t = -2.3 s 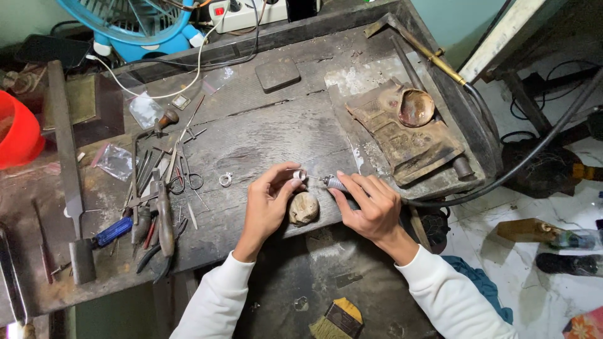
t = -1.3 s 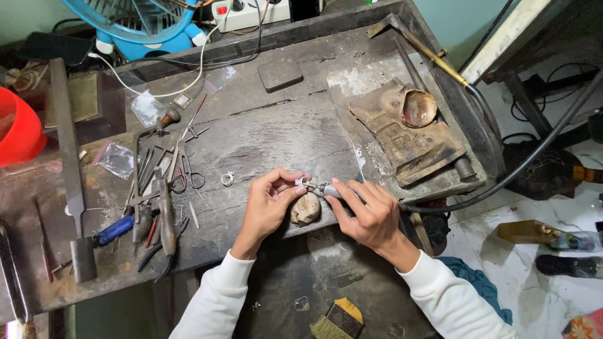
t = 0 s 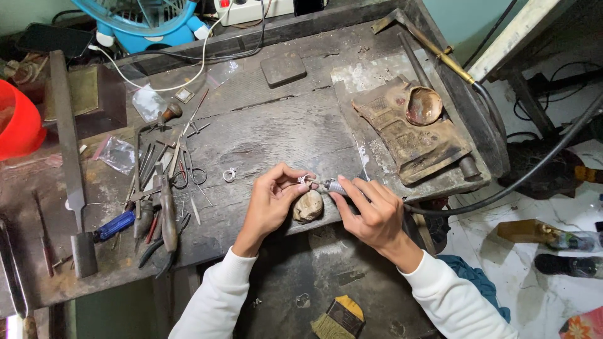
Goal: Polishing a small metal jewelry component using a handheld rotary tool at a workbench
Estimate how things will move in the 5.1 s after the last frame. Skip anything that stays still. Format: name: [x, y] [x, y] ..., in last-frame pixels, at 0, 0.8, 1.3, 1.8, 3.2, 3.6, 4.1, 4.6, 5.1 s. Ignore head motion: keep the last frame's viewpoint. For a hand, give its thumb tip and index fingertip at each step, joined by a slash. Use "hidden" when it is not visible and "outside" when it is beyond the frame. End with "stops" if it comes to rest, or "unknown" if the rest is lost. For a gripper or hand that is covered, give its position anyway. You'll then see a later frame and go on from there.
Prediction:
left hand: [310, 186]/[306, 176] [309, 184]/[311, 171] [308, 189]/[301, 182] [304, 181]/[307, 167] [309, 188]/[306, 170] [308, 184]/[310, 167] [309, 188]/[308, 172] [308, 188]/[304, 179] [312, 185]/[319, 171]

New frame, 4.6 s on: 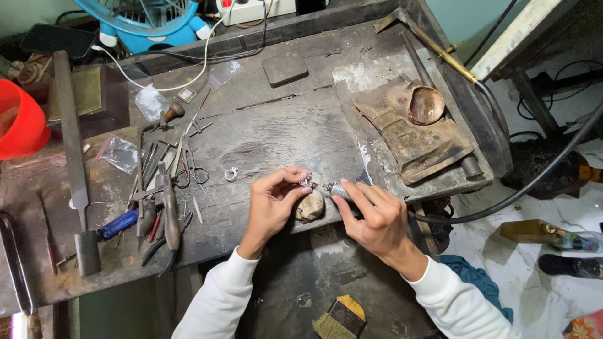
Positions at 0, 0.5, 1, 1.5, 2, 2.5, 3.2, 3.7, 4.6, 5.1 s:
left hand: [309, 187]/[305, 178] [313, 185]/[321, 170] [315, 186]/[322, 174] [314, 186]/[320, 174] [306, 179]/[312, 163] [307, 184]/[303, 160] [315, 188]/[315, 174] [315, 189]/[315, 174] [311, 188]/[305, 172] [304, 181]/[304, 165]

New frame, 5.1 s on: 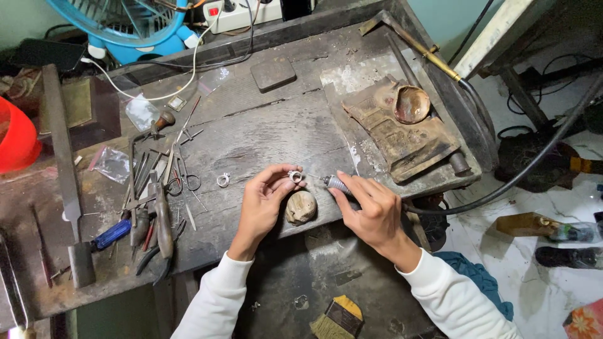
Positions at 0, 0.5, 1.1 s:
left hand: [294, 182]/[294, 167] [296, 182]/[293, 164] [302, 184]/[304, 174]

